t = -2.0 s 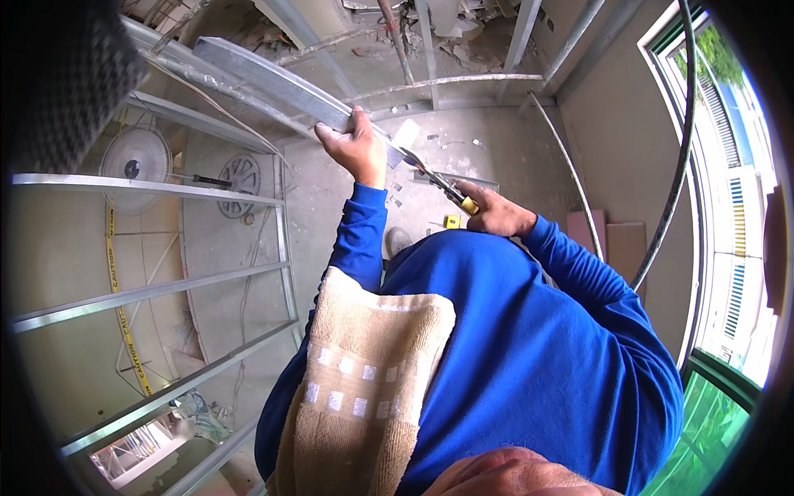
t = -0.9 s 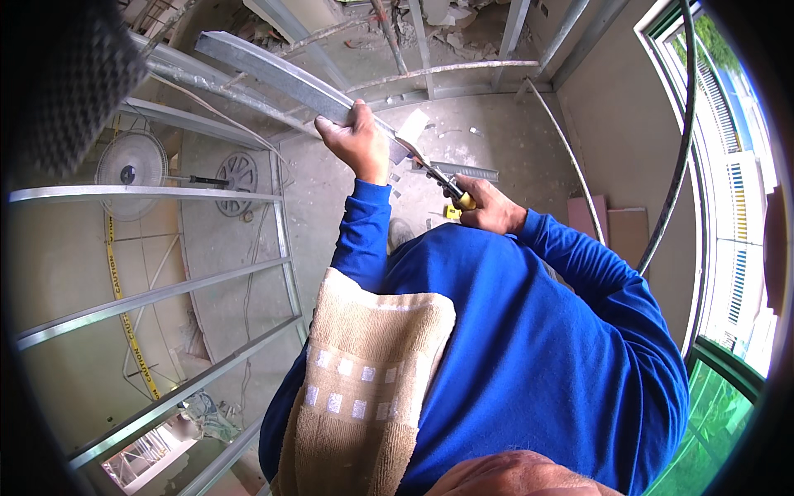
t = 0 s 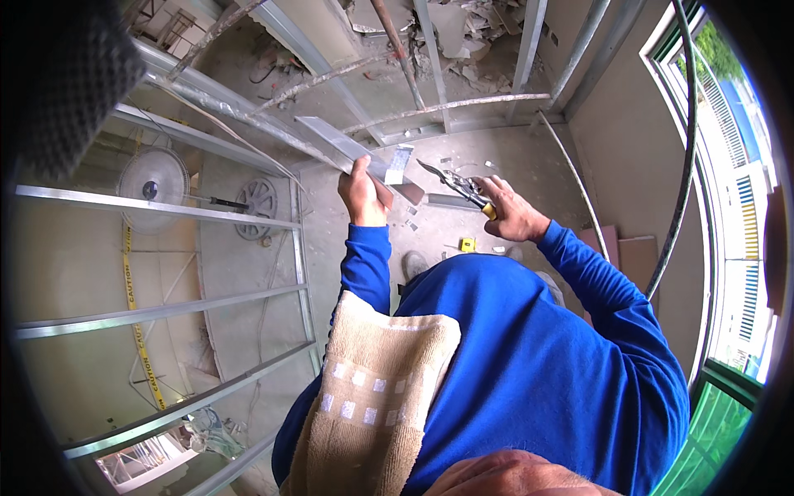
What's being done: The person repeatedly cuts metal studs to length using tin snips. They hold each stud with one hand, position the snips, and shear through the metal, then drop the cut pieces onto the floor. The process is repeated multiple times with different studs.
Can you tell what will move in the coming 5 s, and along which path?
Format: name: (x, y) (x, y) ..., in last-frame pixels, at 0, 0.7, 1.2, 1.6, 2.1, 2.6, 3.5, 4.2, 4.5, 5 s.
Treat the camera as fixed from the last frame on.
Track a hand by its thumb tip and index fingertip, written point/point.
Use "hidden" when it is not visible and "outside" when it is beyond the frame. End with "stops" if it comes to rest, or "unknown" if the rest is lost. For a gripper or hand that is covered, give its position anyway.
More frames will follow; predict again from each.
short galvanized metal stud: (360, 155) (368, 153) (388, 128) (468, 117) (434, 168) (429, 185) (372, 123) (365, 123) (366, 122) (375, 122)
yellow-handled tin snips: (464, 190) (474, 182) (492, 181) (509, 96) (502, 151) (567, 132) (488, 216) (472, 208) stops
left hand: (362, 156)/(364, 158) (388, 175)/(379, 172) (380, 192)/(386, 165) (435, 209)/(450, 179) (432, 172)/(468, 184) (372, 141)/(412, 139) (404, 131)/(383, 137) (410, 126)/(355, 142) (416, 130)/(357, 144) (419, 131)/(358, 141)
right hand: (493, 226)/(477, 182) (489, 213)/(488, 187) (501, 208)/(488, 190) (485, 109)/(468, 95) (463, 192)/(461, 155) (550, 179)/(543, 95) (506, 249)/(485, 214) (488, 243)/(479, 225) (487, 242)/(473, 225) (480, 243)/(472, 224)

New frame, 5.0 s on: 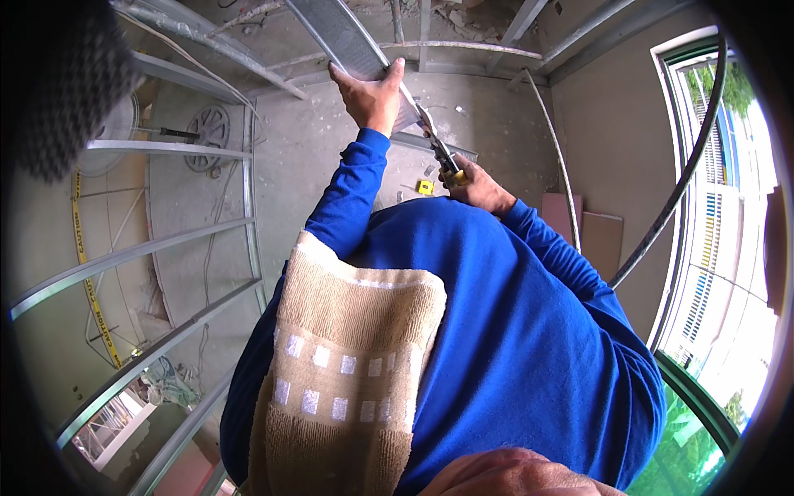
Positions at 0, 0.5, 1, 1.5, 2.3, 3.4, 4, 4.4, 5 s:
short galvanized metal stud: (351, 47) (347, 46) (346, 47) (342, 49) (408, 46) (454, 63) (447, 74) (448, 72) (449, 79)
yellow-handled tin snips: (444, 154) (442, 156) (442, 158) (442, 158) (454, 162) (449, 176) (446, 183) (440, 180) (436, 180)
left hand: (400, 63)/(327, 66) (398, 66)/(326, 68) (397, 69)/(329, 71) (380, 65)/(361, 78) (426, 68)/(404, 63) (443, 104)/(418, 85) (438, 111)/(408, 97) (438, 113)/(414, 102) (439, 119)/(415, 109)
right hand: (449, 192)/(442, 170) (447, 194)/(446, 179) (449, 192)/(450, 182) (454, 195)/(451, 186) (467, 199)/(452, 185) (462, 204)/(452, 192) (461, 206)/(454, 190) stops

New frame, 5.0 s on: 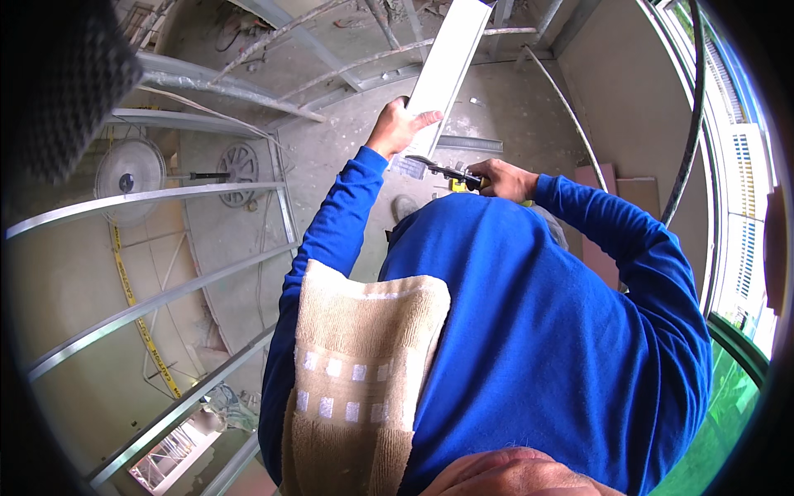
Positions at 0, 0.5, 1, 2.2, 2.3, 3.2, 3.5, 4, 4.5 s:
short galvanized metal stud: (444, 74) (444, 72) (443, 79) (442, 106) (441, 106) (336, 84) (308, 78) (303, 66) (298, 57)
yellow-handled tin snips: (457, 175) (456, 175) (459, 180) (464, 190) (463, 190) (494, 166) (460, 158) (456, 154) (455, 152)
left hand: (443, 115)/(421, 111) (434, 117)/(408, 111) (441, 118)/(423, 117) (424, 126)/(429, 128) (425, 127)/(430, 129) (375, 106)/(366, 111) (360, 87)/(342, 97) (368, 80)/(348, 90) (370, 76)/(347, 83)
right hand: (479, 197)/(473, 186) (476, 197)/(469, 183) (475, 201)/(471, 186) (477, 210)/(470, 196) (477, 210)/(470, 196) (525, 198)/(503, 164) (489, 194)/(472, 171) (482, 186)/(455, 153) (479, 189)/(454, 162)

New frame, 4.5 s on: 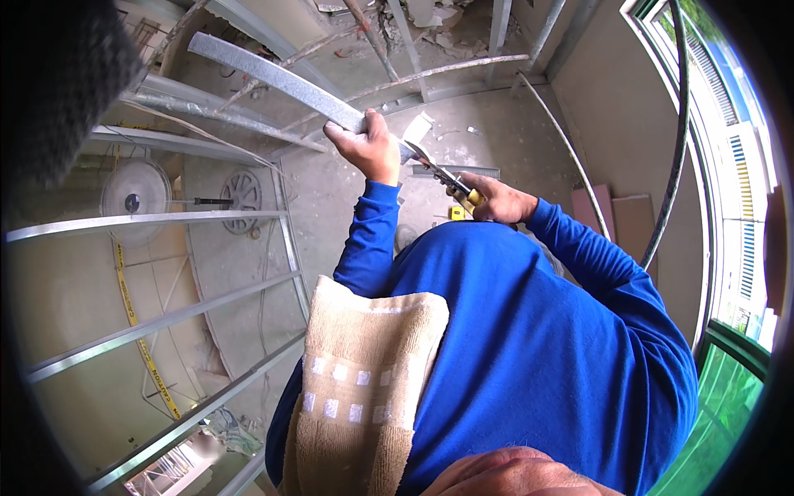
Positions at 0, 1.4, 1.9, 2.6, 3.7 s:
short galvanized metal stud: (301, 91) (330, 104) (350, 126) (330, 142) (342, 166)
yellow-handled tin snips: (452, 182) (453, 186) (462, 167) (468, 67) (503, 169)
left hand: (370, 110)/(348, 117) (363, 110)/(350, 118) (367, 124)/(361, 128) (362, 159)/(350, 161) (331, 203)/(381, 174)
right hand: (475, 217)/(451, 191) (477, 219)/(457, 193) (480, 203)/(467, 161) (462, 107)/(455, 88) (507, 179)/(497, 173)

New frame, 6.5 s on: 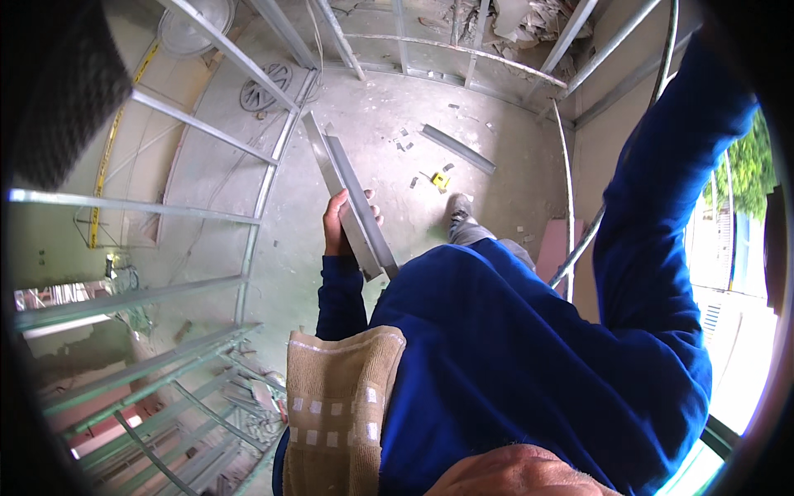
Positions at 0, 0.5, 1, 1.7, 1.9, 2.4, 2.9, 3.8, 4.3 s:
short galvanized metal stud: (351, 201) (414, 105) (474, 59) (473, 24) (475, 25) (485, 34) (470, 33) (473, 32) (482, 37)
orange-handled pliers: hidden (546, 82) (532, 115) (475, 120) (477, 120) (478, 124) (482, 125) (478, 126) (483, 120)
left hand: (341, 185)/(364, 186) (413, 90)/(427, 106) (480, 77)/(484, 91) (468, 34)/(487, 46) (470, 37)/(489, 48) (480, 53)/(486, 61) (473, 59)/(475, 64) (472, 65)/(467, 47) (479, 66)/(479, 73)

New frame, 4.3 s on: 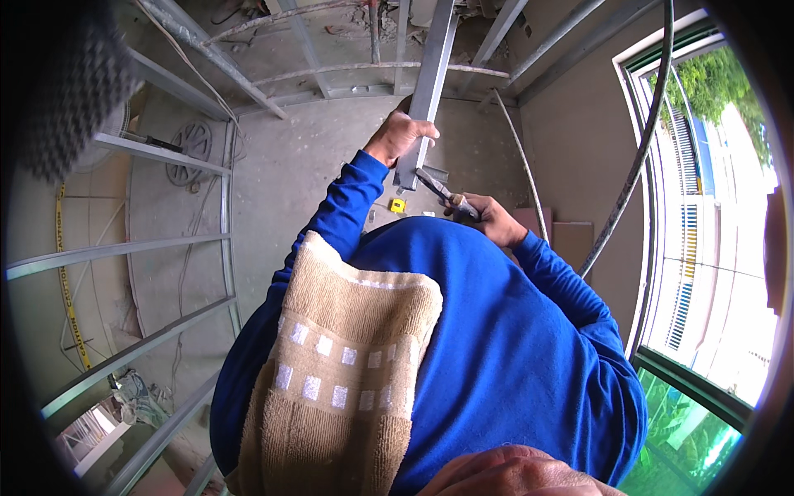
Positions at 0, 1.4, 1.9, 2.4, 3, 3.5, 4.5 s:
short galvanized metal stud: (428, 87) (410, 72) (403, 63) (409, 66) (395, 63) (385, 71) (390, 197)
orange-handled pliers: (450, 197) (441, 192) (437, 192) (436, 186) (438, 195) (439, 207) (469, 176)
left hand: (434, 131)/(432, 134) (422, 118)/(415, 98) (416, 110)/(405, 80) (423, 115)/(414, 92) (415, 112)/(399, 81) (400, 42)/(395, 35) (406, 209)/(410, 180)
right hand: (455, 228)/(449, 212) (460, 221)/(455, 214) (452, 222)/(448, 215) (450, 220)/(447, 213) (450, 227)/(449, 214) (458, 232)/(446, 214) (474, 216)/(469, 204)

